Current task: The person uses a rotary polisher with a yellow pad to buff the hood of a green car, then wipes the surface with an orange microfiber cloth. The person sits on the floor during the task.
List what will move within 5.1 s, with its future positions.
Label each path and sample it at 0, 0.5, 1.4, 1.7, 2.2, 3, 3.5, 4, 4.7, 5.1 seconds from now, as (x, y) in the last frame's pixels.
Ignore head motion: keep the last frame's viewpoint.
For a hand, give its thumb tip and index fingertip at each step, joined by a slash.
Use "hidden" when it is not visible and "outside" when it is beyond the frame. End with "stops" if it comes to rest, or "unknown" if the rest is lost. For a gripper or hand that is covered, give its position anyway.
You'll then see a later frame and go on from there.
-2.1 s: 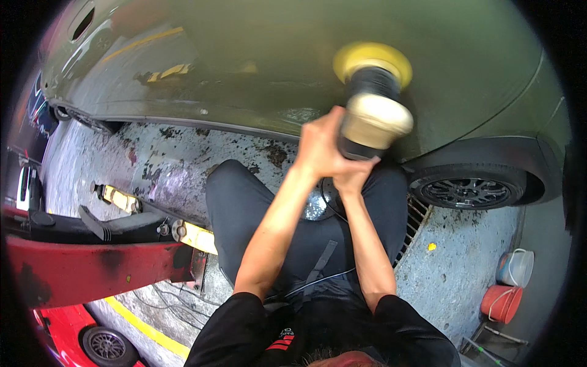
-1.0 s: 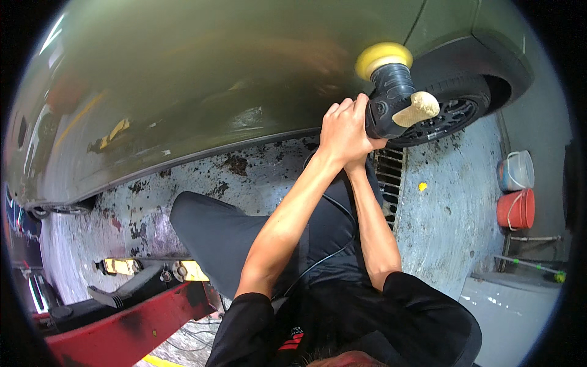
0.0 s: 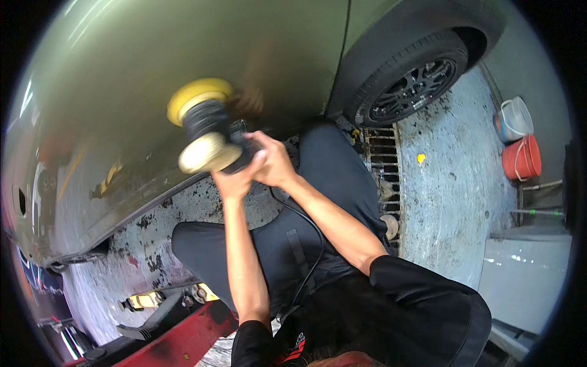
black rotary polisher with yellow pad: (213, 133) (288, 104) (239, 133) (325, 100) (241, 124) (269, 117) (278, 102) (168, 174) (276, 105) (152, 181)
left hand: (264, 155)/(242, 137) (313, 144)/(285, 121) (292, 149)/(270, 138) (329, 143)/(308, 113) (274, 161)/(244, 133) (295, 153)/(263, 128) (294, 149)/(256, 124) (201, 170)/(189, 159) (292, 150)/(252, 128) (182, 176)/(168, 170)
right hand: (244, 163)/(244, 137) (273, 154)/(277, 132) (266, 165)/(266, 139) (285, 144)/(290, 130) (247, 162)/(246, 142) (267, 155)/(268, 137) (268, 157)/(269, 135) (213, 178)/(204, 155) (264, 163)/(266, 141) (198, 187)/(193, 163)

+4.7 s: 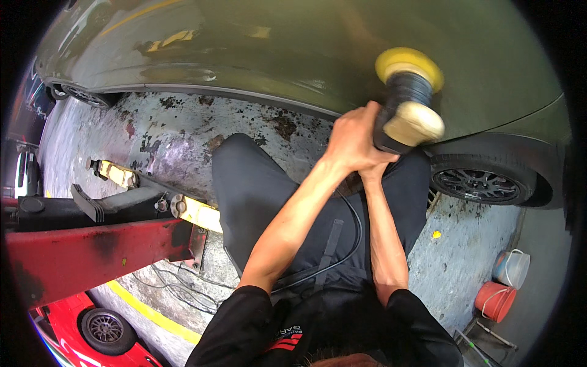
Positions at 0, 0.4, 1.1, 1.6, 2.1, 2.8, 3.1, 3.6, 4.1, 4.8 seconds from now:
black rotary polisher with yellow pad: (405, 108) (241, 69) (404, 109) (434, 137) (320, 82) (316, 91) (410, 129) (435, 140) (351, 94) (283, 81)
left hand: (394, 154)/(378, 108) (282, 90)/(269, 73) (413, 156)/(402, 121) (412, 170)/(414, 132) (346, 127)/(328, 101) (352, 130)/(336, 104) (401, 163)/(400, 131) (411, 172)/(415, 140) (373, 138)/(354, 109) (328, 108)/(307, 87)
right hand: (350, 141)/(364, 125) (278, 112)/(295, 87) (371, 142)/(382, 130) (376, 149)/(392, 135) (320, 127)/(334, 110) (331, 132)/(346, 115) (361, 140)/(380, 130) (373, 146)/(393, 133) (343, 132)/(349, 118) (318, 124)/(332, 99)

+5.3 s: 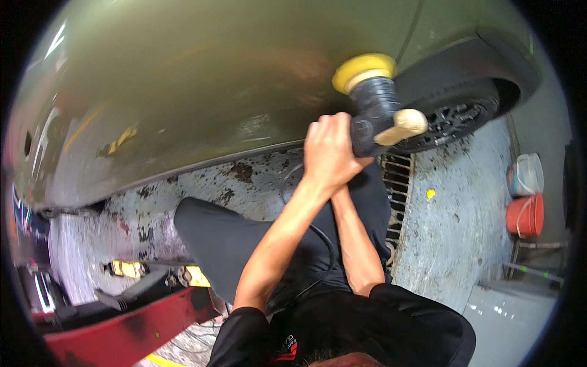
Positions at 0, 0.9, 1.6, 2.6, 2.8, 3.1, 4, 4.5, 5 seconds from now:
black rotary polisher with yellow pad: (376, 112) (162, 156) (325, 107) (253, 104) (179, 137) (138, 158) (404, 83) (282, 81) (124, 144)
left hand: (364, 153)/(349, 127) (191, 161)/(184, 148) (340, 149)/(309, 122) (280, 148)/(252, 120) (217, 155)/(199, 136) (161, 163)/(163, 142) (421, 142)/(375, 101) (325, 132)/(286, 94) (136, 166)/(149, 129)
right hand: (316, 154)/(324, 138) (209, 176)/(207, 146) (299, 155)/(312, 136) (255, 160)/(265, 133) (215, 171)/(214, 135) (197, 175)/(188, 141) (361, 144)/(361, 115) (295, 151)/(299, 110) (175, 174)/(178, 128)

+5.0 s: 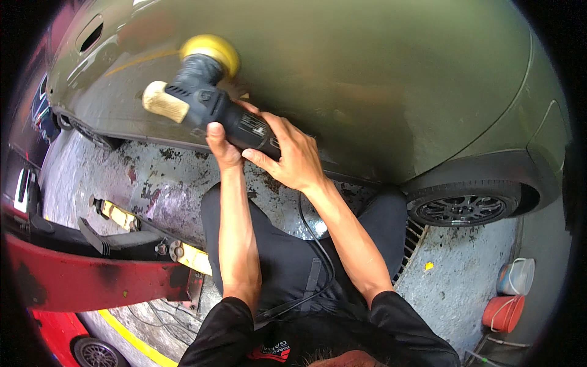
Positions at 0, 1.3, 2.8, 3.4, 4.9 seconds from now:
black rotary polisher with yellow pad: (206, 99) (463, 137) (322, 67) (495, 127) (493, 85)
left hand: (213, 127)/(235, 99) (470, 191)/(448, 149) (366, 118)/(349, 88) (501, 190)/(475, 144) (525, 146)/(491, 106)
right hand: (244, 154)/(264, 114) (436, 198)/(430, 161) (341, 152)/(353, 120) (460, 190)/(449, 158) (478, 164)/(453, 141)

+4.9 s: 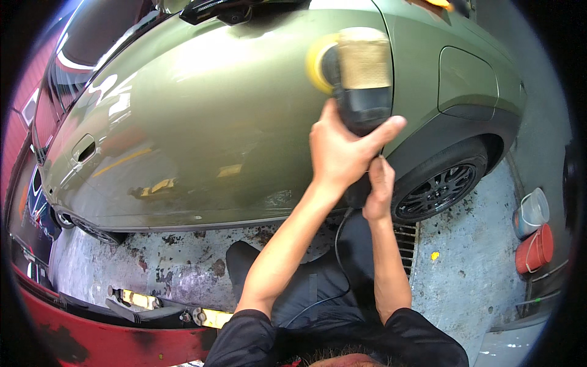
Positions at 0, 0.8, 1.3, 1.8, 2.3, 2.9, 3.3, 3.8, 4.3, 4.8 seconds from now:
black rotary polisher with yellow pad: (360, 94) (226, 106) (174, 118) (245, 90) (254, 69) (293, 52) (351, 35) (398, 32) (361, 30) (357, 31)
left hand: (398, 122)/(364, 111) (258, 114)/(255, 120) (175, 101)/(204, 106) (261, 71)/(275, 86) (265, 44)/(285, 60) (315, 29)/(322, 39) (394, 23)/(366, 23) (449, 46)/(419, 47) (411, 31)/(394, 42) (412, 37)/(386, 49)
right hand: (376, 160)/(358, 152) (265, 160)/(263, 154) (239, 170)/(246, 121) (303, 160)/(311, 113) (337, 129)/(334, 83) (391, 90)/(366, 48) (430, 90)/(406, 54) (448, 116)/(440, 89) (423, 111)/(414, 86) (419, 114)/(410, 89)

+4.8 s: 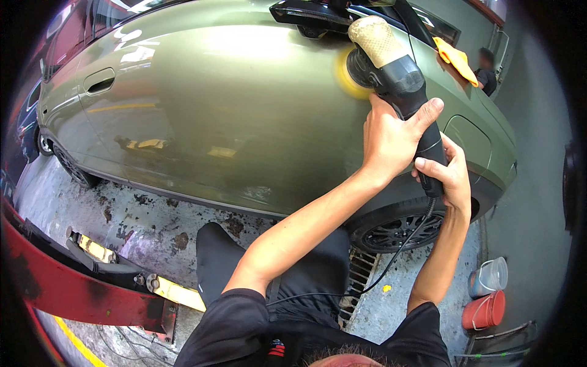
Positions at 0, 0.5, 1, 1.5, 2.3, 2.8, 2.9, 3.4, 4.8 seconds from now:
black rotary polisher with yellow pad: (396, 83) (433, 104) (438, 105) (442, 59) (432, 42) (439, 41) (446, 49) (448, 51) (450, 52)
left hand: (436, 106)/(411, 105) (458, 135)/(429, 122) (466, 134)/(437, 120) (476, 78)/(459, 87) (468, 54)/(456, 69) (471, 59)/(462, 68) (474, 69)/(464, 74) (478, 69)/(463, 77) (474, 71)/(457, 74)
right hand: (417, 163)/(417, 141) (425, 175)/(428, 160) (435, 174)/(437, 160) (464, 115)/(453, 124) (472, 88)/(467, 102) (471, 91)/(465, 100) (477, 99)/(471, 110) stops

